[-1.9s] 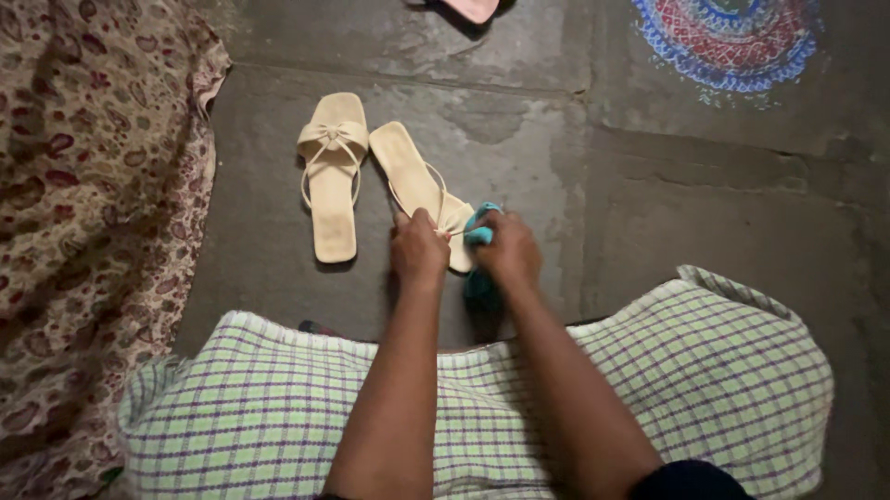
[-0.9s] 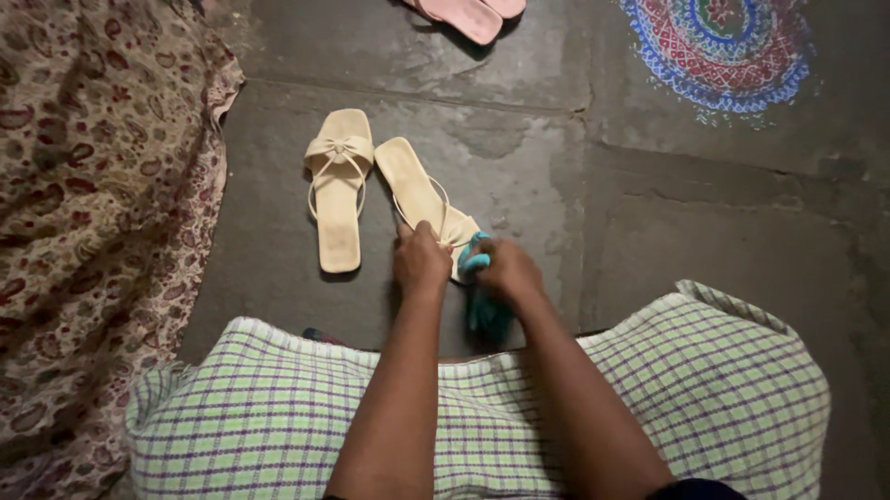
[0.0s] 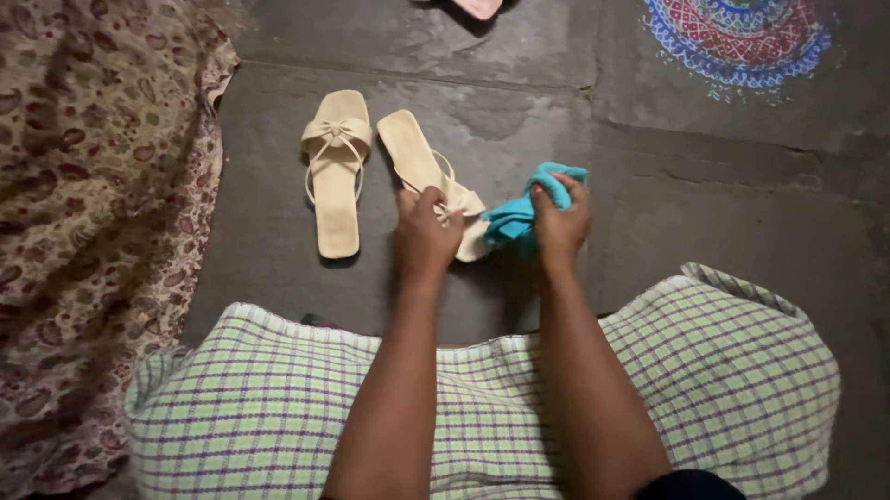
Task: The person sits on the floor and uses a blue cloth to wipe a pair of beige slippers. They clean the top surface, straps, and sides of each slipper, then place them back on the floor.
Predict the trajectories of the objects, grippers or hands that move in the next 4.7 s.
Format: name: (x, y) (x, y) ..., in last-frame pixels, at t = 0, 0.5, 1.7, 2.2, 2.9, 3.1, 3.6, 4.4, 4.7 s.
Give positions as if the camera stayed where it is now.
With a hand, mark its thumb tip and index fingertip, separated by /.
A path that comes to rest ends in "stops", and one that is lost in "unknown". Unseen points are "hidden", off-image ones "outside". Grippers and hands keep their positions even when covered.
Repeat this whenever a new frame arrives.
beige slipper: (427, 181) (425, 195) (438, 184) (461, 206) (445, 207) (457, 205) (458, 207) (446, 205) (456, 206)
blue cloth: (530, 208) (536, 210) (532, 211) (542, 206) (467, 223) (515, 210) (519, 206) (460, 219) (516, 203)
left hand: (459, 213)/(440, 202) (421, 219)/(398, 193) (435, 228)/(423, 181) (451, 236)/(446, 195) (430, 222)/(403, 211) stops
right hand: (538, 189)/(554, 177) (547, 187)/(561, 178) (544, 189)/(558, 180) (558, 195)/(588, 179) (473, 220)/(480, 197) (526, 201)/(537, 185) (527, 197)/(542, 179) (469, 217)/(477, 193) (529, 192)/(546, 177)

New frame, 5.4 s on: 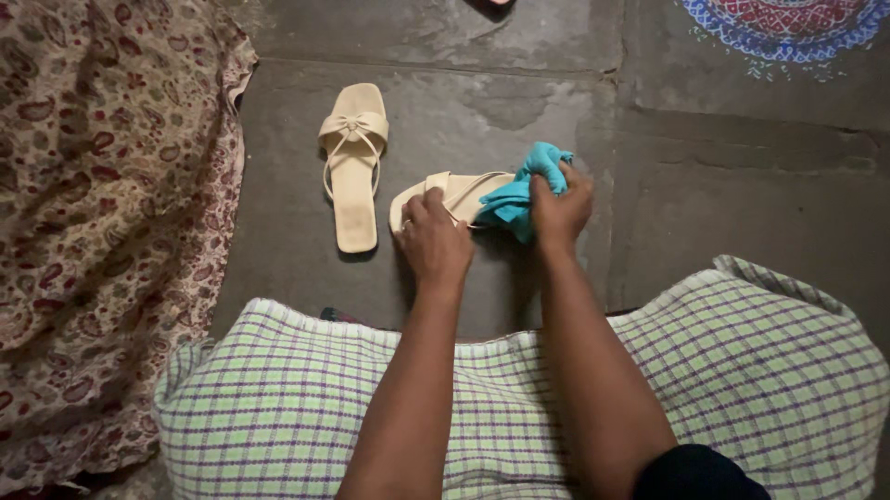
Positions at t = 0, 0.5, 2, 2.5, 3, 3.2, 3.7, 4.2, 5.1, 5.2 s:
beige slipper: (467, 197) (469, 206) (447, 224) (449, 234) (451, 234) (455, 233) (454, 239) (469, 214) (431, 228) (431, 228)
blue cloth: (524, 190) (537, 185) (470, 242) (474, 264) (478, 270) (477, 278) (504, 284) (517, 214) (503, 213) (500, 217)
left hand: (464, 224)/(438, 192) (445, 213)/(427, 193) (429, 212)/(419, 198) (428, 212)/(419, 202) (429, 215)/(419, 200) (434, 216)/(423, 201) (437, 229)/(426, 204) (457, 215)/(460, 201) (481, 226)/(418, 199) (485, 228)/(419, 200)
right hand: (539, 177)/(559, 164) (553, 173)/(578, 161) (474, 250)/(472, 227) (475, 253)/(476, 232) (479, 258)/(486, 236) (469, 255)/(480, 238) (483, 258)/(489, 247) (519, 189)/(539, 175) (511, 212)/(517, 186) (508, 215)/(511, 191)

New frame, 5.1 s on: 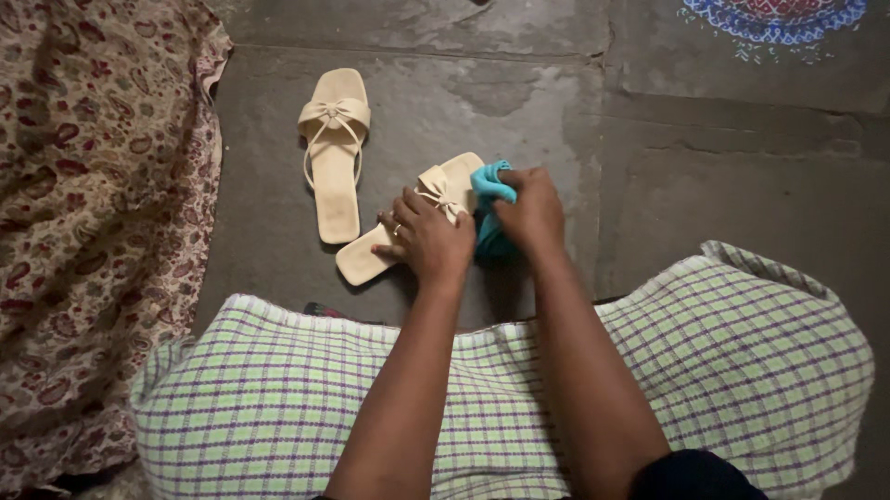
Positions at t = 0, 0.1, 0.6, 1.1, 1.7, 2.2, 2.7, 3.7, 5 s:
blue cloth: (489, 200) (487, 204) (484, 208) (482, 215) (458, 202) (462, 197) (464, 195) (463, 192) (469, 180)
left hand: (467, 214)/(403, 188) (472, 215)/(404, 189) (469, 217)/(408, 185) (452, 219)/(401, 181) (438, 211)/(425, 173) (442, 212)/(425, 178) (433, 214)/(425, 178) (431, 213)/(425, 179) (444, 218)/(429, 179)
right hand: (497, 199)/(503, 173) (494, 202)/(497, 177) (494, 208)/(487, 186) (489, 219)/(484, 196) (459, 212)/(465, 184) (462, 208)/(474, 178) (468, 204)/(480, 176) (466, 197)/(477, 168) (471, 168)/(486, 140)

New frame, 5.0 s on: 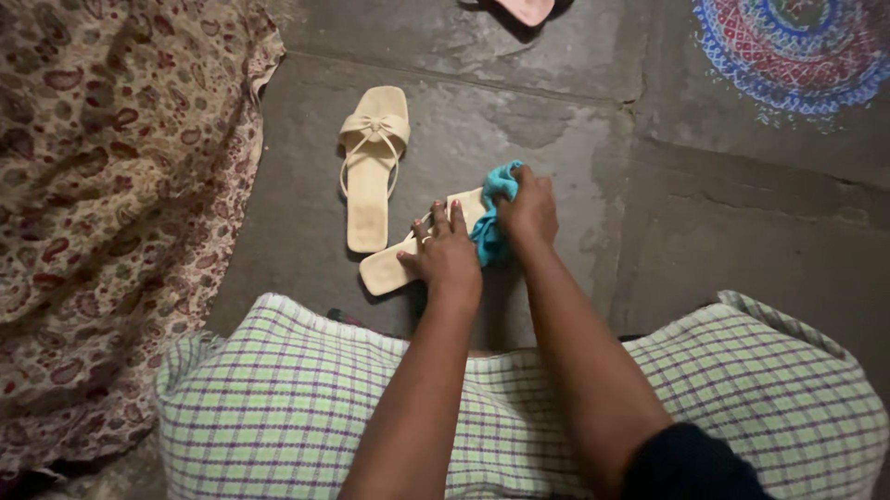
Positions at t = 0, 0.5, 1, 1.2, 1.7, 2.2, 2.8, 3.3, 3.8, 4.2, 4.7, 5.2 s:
beige slipper: (439, 236) (434, 245) (450, 277) (450, 277) (447, 266) (439, 258) (439, 262) (439, 262) (439, 262) (439, 262) (439, 262) (421, 250)
blue cloth: (494, 208) (543, 232) (552, 236) (549, 250) (533, 225) (478, 191) (465, 192) (466, 221) (539, 318) (539, 318) (539, 318) (453, 188)
left hand: (465, 243)/(455, 203) (471, 248)/(431, 204) (461, 253)/(435, 247) (467, 274)/(446, 261) (488, 333)/(484, 262) (484, 319)/(476, 254) (576, 257)/(559, 245) (554, 292)/(558, 288) (568, 346)/(566, 358) (487, 190)/(468, 182) (528, 225)/(530, 238) (476, 285)/(460, 234)
right hand: (497, 198)/(515, 172) (541, 218)/(545, 204) (548, 220)/(546, 209) (542, 237)/(544, 218) (535, 224)/(530, 200) (492, 209)/(478, 184) (479, 210)/(466, 181) (479, 224)/(458, 198) (368, 432)/(324, 389) (435, 413)/(410, 376) (468, 340)/(457, 324) (473, 218)/(463, 162)

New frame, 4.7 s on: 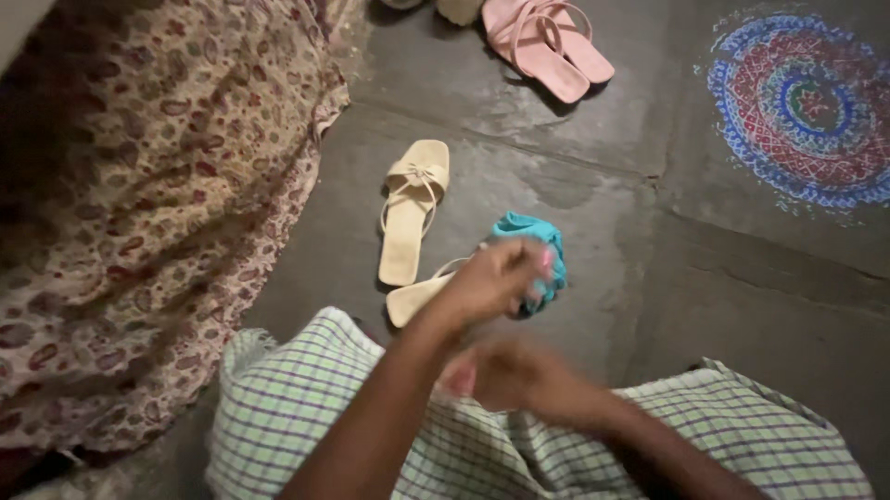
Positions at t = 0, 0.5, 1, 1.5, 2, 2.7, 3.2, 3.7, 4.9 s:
blue cloth: (535, 247) (484, 224) (477, 247) (483, 246) (483, 241) (504, 234) (511, 237) (513, 238) (538, 238)
left hand: (544, 258)/(545, 271) (492, 315)/(482, 270) (490, 338)/(479, 301) (491, 339)/(482, 297) (494, 338)/(485, 293) (495, 337)/(489, 285) (495, 337)/(489, 283) (495, 337)/(489, 283) (500, 319)/(484, 279)
right hand: (483, 356)/(473, 343) (495, 256)/(492, 208) (495, 273)/(481, 240) (503, 270)/(493, 243) (509, 267)/(493, 238) (521, 256)/(517, 225) (529, 255)/(526, 227) (530, 253)/(530, 227) (553, 240)/(558, 217)

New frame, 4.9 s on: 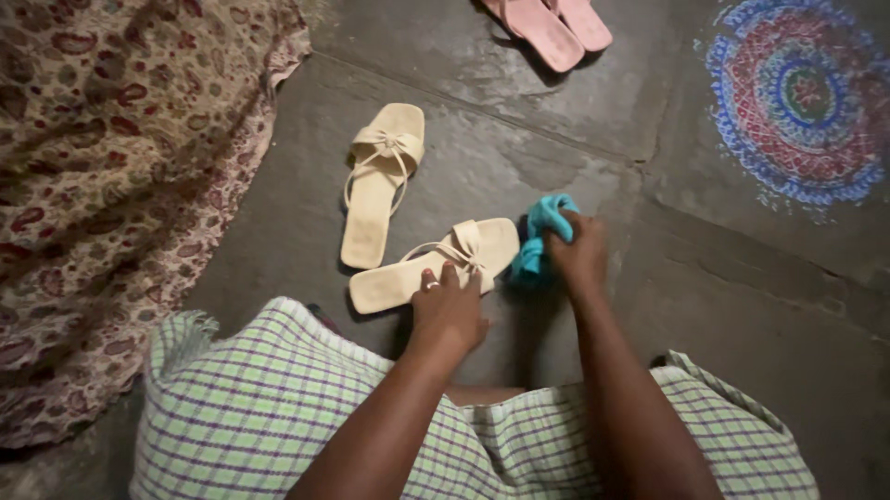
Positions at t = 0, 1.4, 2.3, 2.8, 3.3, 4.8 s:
beige slipper: (437, 267) (482, 228) (488, 226) (479, 228) (470, 228) (463, 246)
blue cloth: (541, 236) (568, 260) (524, 263) (546, 268) (555, 272) (585, 245)
left hand: (491, 322)/(474, 273) (495, 244)/(490, 226) (493, 238)/(494, 224) (490, 240)/(491, 226) (486, 239)/(486, 241) (450, 285)/(427, 243)
right hand: (551, 233)/(558, 208) (582, 257)/(596, 235) (537, 280)/(531, 244) (555, 272)/(551, 237) (557, 270)/(555, 236) (600, 238)/(616, 212)

